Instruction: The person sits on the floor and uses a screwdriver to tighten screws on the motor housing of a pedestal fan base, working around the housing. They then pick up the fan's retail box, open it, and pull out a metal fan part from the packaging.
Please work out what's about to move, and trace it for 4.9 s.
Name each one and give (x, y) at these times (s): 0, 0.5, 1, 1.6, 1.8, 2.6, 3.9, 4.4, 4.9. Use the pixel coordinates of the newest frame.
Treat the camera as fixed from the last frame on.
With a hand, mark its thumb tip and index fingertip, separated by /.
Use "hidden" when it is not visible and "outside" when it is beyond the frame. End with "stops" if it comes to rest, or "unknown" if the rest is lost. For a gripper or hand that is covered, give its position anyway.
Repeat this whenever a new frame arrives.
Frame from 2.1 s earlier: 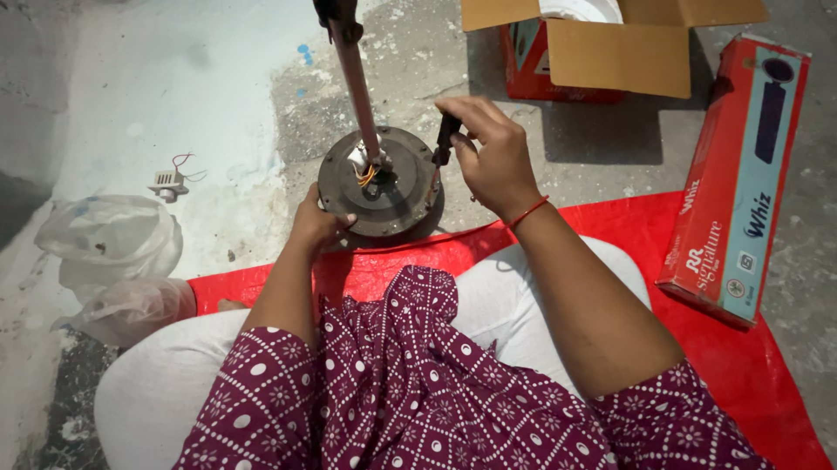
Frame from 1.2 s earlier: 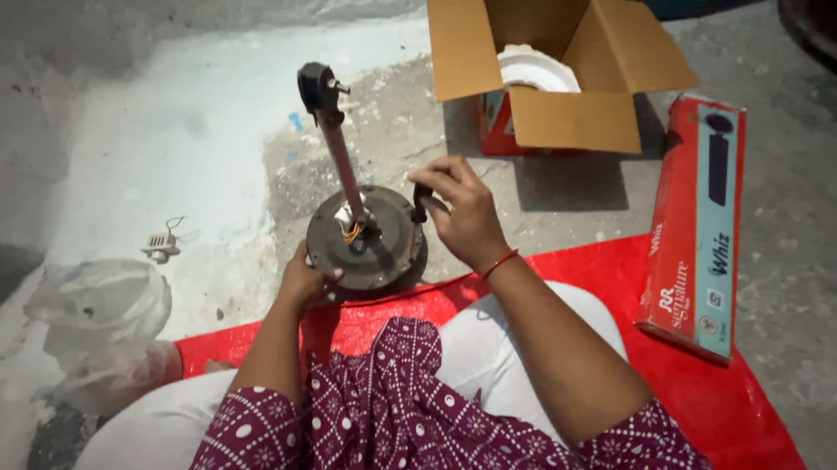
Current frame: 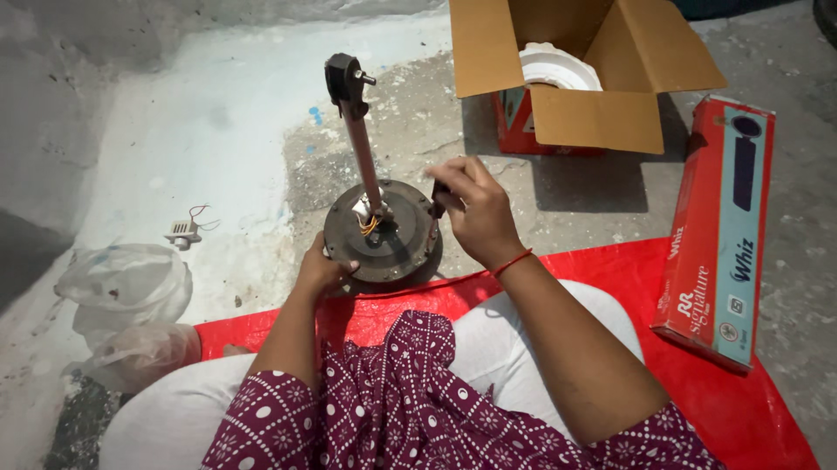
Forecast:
black-handled screwdriver: (437, 209) (436, 203) (431, 206) (441, 205) (433, 237) (432, 229) (494, 194) (466, 192) (458, 196)
right hand: (440, 198)/(429, 169) (432, 205)/(427, 171) (434, 206)/(423, 168) (436, 210)/(435, 198) (431, 257)/(441, 239) (440, 236)/(442, 233) (484, 166)/(503, 180) (450, 165)/(474, 176) (438, 168)/(468, 183)

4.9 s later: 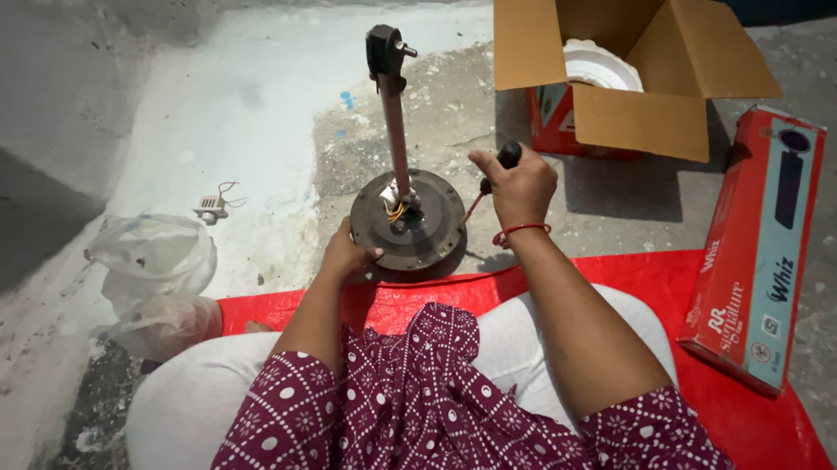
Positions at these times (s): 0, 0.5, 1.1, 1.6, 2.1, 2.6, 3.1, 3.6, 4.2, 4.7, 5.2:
black-handled screwdriver: (488, 184) (487, 183) (488, 182) (480, 179) (470, 190) (471, 186) (473, 186) (480, 183) (479, 181) (474, 182) (472, 181)
right hand: (470, 153)/(499, 171) (471, 151)/(502, 172) (475, 147)/(506, 167) (448, 152)/(491, 168) (438, 179)/(480, 182) (444, 172)/(480, 179) (447, 169)/(482, 175) (470, 188)/(485, 153) (477, 161)/(485, 128) (479, 160)/(476, 136) (477, 165)/(477, 130)

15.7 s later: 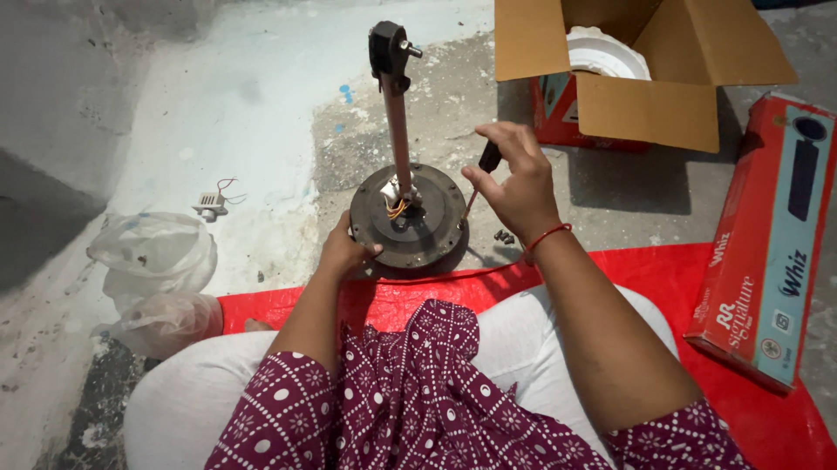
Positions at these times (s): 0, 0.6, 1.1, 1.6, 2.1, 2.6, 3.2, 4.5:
black-handled screwdriver: (481, 174) (481, 175) (487, 166) (467, 207) (460, 215) (500, 222) (502, 172) (482, 200)
left hand: (380, 250)/(360, 215) (378, 250)/(359, 215) (379, 249)/(359, 215) (380, 250)/(360, 217) (381, 248)/(360, 213) (380, 247)/(360, 214) (370, 242)/(345, 201) (386, 240)/(350, 228)
right hand: (475, 168)/(482, 129) (485, 165)/(492, 116) (490, 158)/(496, 117) (462, 229)/(470, 213) (462, 231)/(468, 221) (506, 243)/(509, 228) (488, 187)/(492, 185) (479, 224)/(469, 211)

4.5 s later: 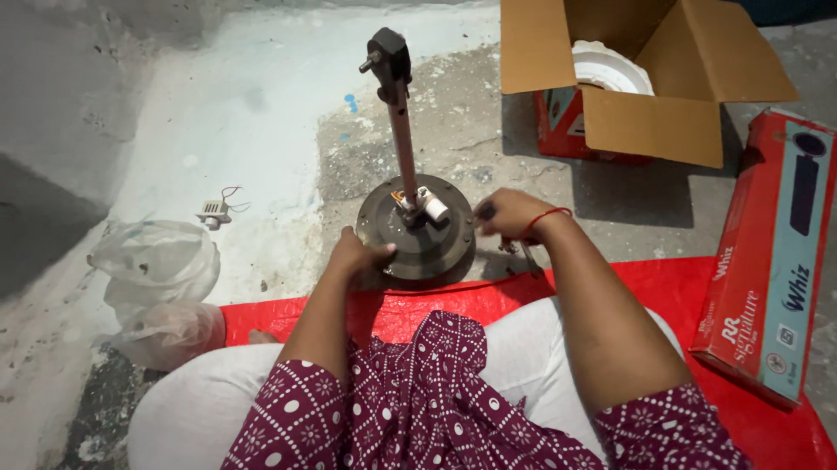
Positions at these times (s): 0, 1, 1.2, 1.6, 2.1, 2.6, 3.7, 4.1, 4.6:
black-handled screwdriver: (488, 211) (512, 198) (514, 196) (496, 202) (496, 198) (493, 195) (499, 198) (478, 191) (477, 193)
left hand: (392, 249)/(356, 236) (389, 259)/(361, 214) (389, 259)/(363, 214) (391, 261)/(366, 214) (392, 262)/(367, 214) (393, 259)/(368, 211) (398, 281)/(372, 229) (400, 273)/(374, 230) (401, 271)/(376, 225)
right hand: (485, 235)/(476, 222) (491, 215)/(525, 214) (498, 180)/(528, 196) (483, 170)/(507, 183) (479, 164)/(509, 185) (475, 166)/(503, 189) (482, 197)/(511, 147) (476, 195)/(481, 147) (481, 184)/(481, 150)

